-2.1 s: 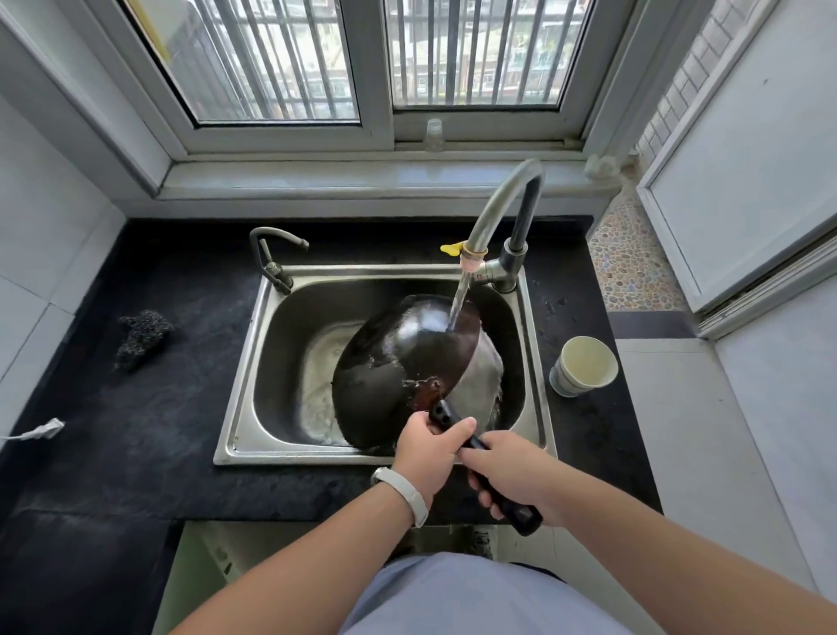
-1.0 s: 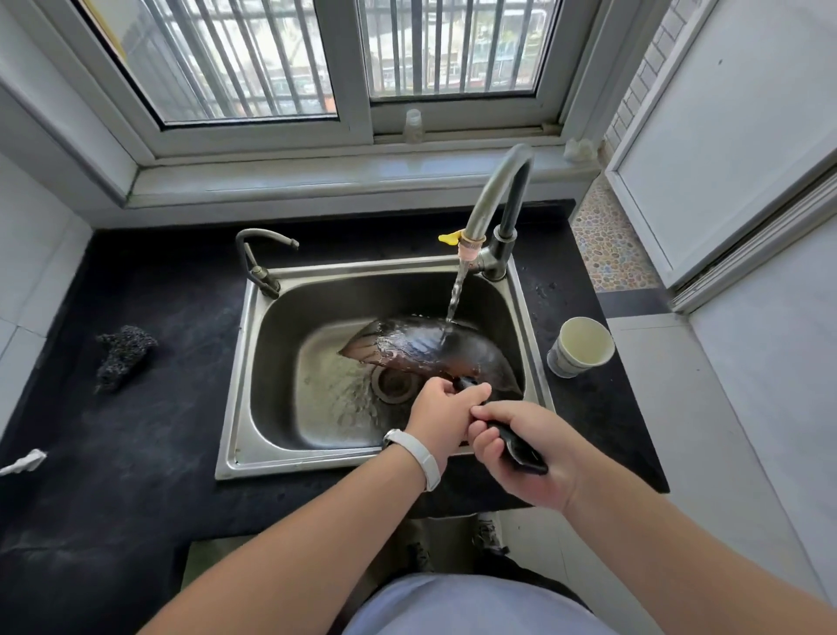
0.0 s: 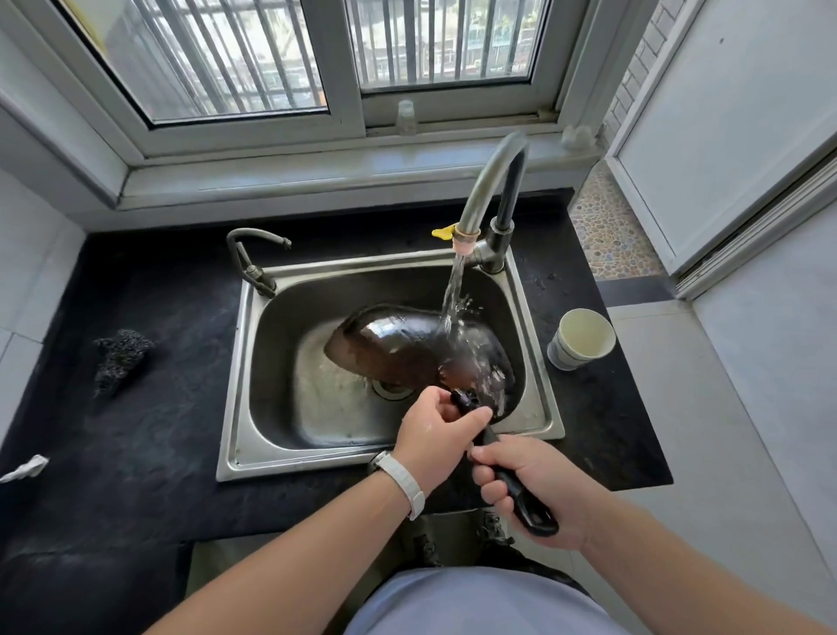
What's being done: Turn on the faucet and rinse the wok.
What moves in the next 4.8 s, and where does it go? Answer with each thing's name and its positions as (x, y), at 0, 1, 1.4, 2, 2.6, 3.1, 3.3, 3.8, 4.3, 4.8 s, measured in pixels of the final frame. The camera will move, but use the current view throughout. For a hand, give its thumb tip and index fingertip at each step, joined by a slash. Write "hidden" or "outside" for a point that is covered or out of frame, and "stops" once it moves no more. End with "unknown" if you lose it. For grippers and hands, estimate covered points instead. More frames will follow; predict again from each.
dark wok with black handle: (418, 354) (417, 353) (410, 344) (383, 338) (428, 359) (427, 340) (426, 352) (430, 362) (442, 363) (434, 349)
left hand: (493, 408)/(466, 402) (462, 428)/(448, 420) (436, 405)/(433, 409) (470, 381)/(475, 384) (516, 396)/(510, 399) (520, 417)/(511, 410) (524, 429)/(521, 423) (411, 272)/(419, 274) (466, 257)/(474, 260) (429, 342)/(441, 337)
right hand: (468, 454)/(467, 453) (470, 476)/(465, 467) (450, 449)/(448, 448) (502, 409)/(489, 391) (534, 422)/(534, 411) (542, 443)/(530, 427) (551, 450)/(542, 438) (557, 459)/(545, 435) (559, 462)/(554, 437) (559, 458)/(556, 446)

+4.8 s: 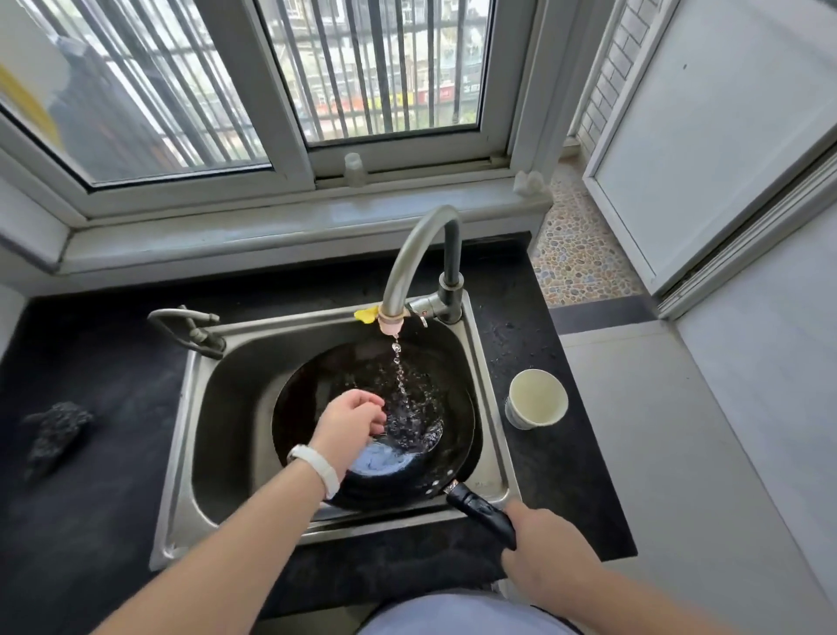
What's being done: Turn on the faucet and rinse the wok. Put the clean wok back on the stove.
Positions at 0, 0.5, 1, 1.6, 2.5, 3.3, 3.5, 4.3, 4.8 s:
dark wok with black handle: (377, 422) (346, 427) (319, 433) (307, 427) (314, 440) (199, 601) outside hidden hidden
left hand: (371, 414)/(383, 409) (439, 512)/(440, 537) (447, 491)/(441, 499) (428, 489)/(424, 498) (436, 487)/(436, 505) (411, 542)/(411, 541) (379, 580)/(378, 576) outside unknown
right hand: (505, 544)/(503, 530) (485, 546)/(480, 534) (442, 535)/(466, 544) (433, 531)/(446, 549) (454, 514)/(471, 547) (443, 588)/(455, 565) (414, 628)/(414, 606) outside unknown

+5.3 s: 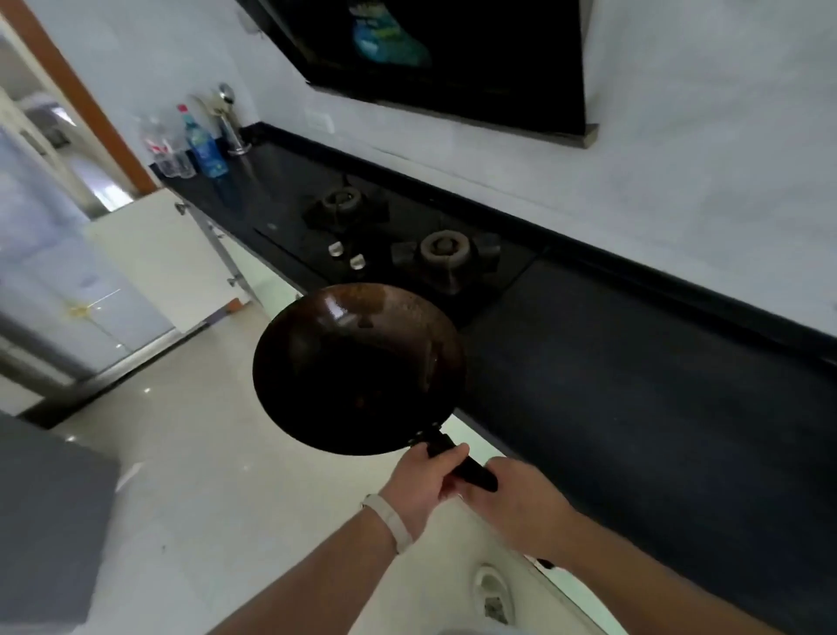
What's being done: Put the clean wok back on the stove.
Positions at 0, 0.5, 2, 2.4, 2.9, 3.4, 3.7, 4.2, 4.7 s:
dark wok with black handle: (360, 369) (221, 309) (93, 186) (165, 157) (226, 141) (243, 146) (250, 148) (244, 144) (235, 142)
left hand: (466, 449)/(459, 456) (334, 354)/(330, 360) (168, 214)/(168, 218) (216, 190)/(222, 194) (245, 181)/(253, 188) (237, 183)/(239, 183) (236, 183)/(239, 184) (221, 178)/(225, 181) (180, 173)/(188, 173)
right hand: (459, 477)/(486, 504) (334, 371)/(356, 381) (156, 210)/(172, 219) (203, 188)/(210, 195) (227, 176)/(230, 185) (221, 179)/(220, 189) (222, 183)/(223, 193) (206, 178)/(207, 186) (189, 172)/(202, 168)

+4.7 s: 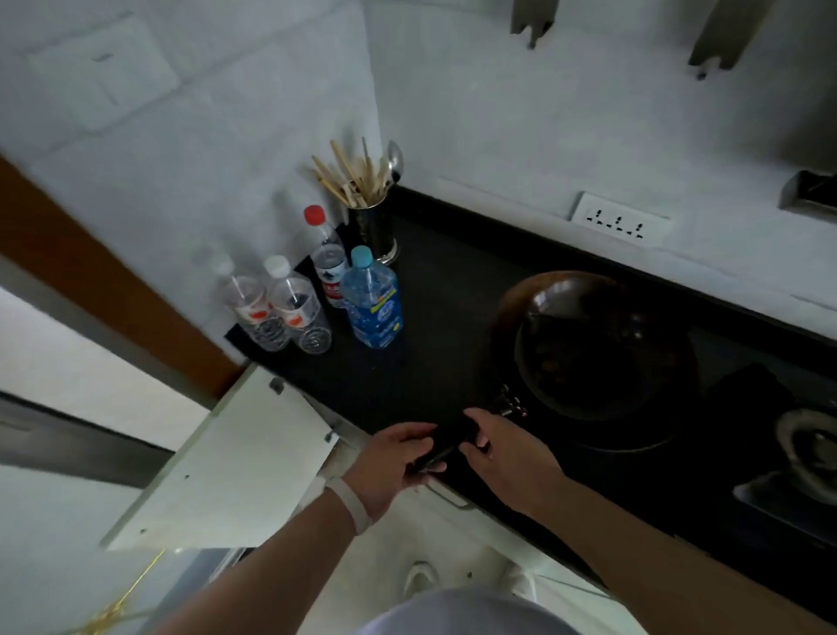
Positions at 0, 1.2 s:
dark wok with black handle: (595, 361) (584, 342)
left hand: (430, 443)/(439, 430) (387, 335)/(387, 321)
right hand: (459, 441)/(463, 404) (452, 349)/(465, 329)

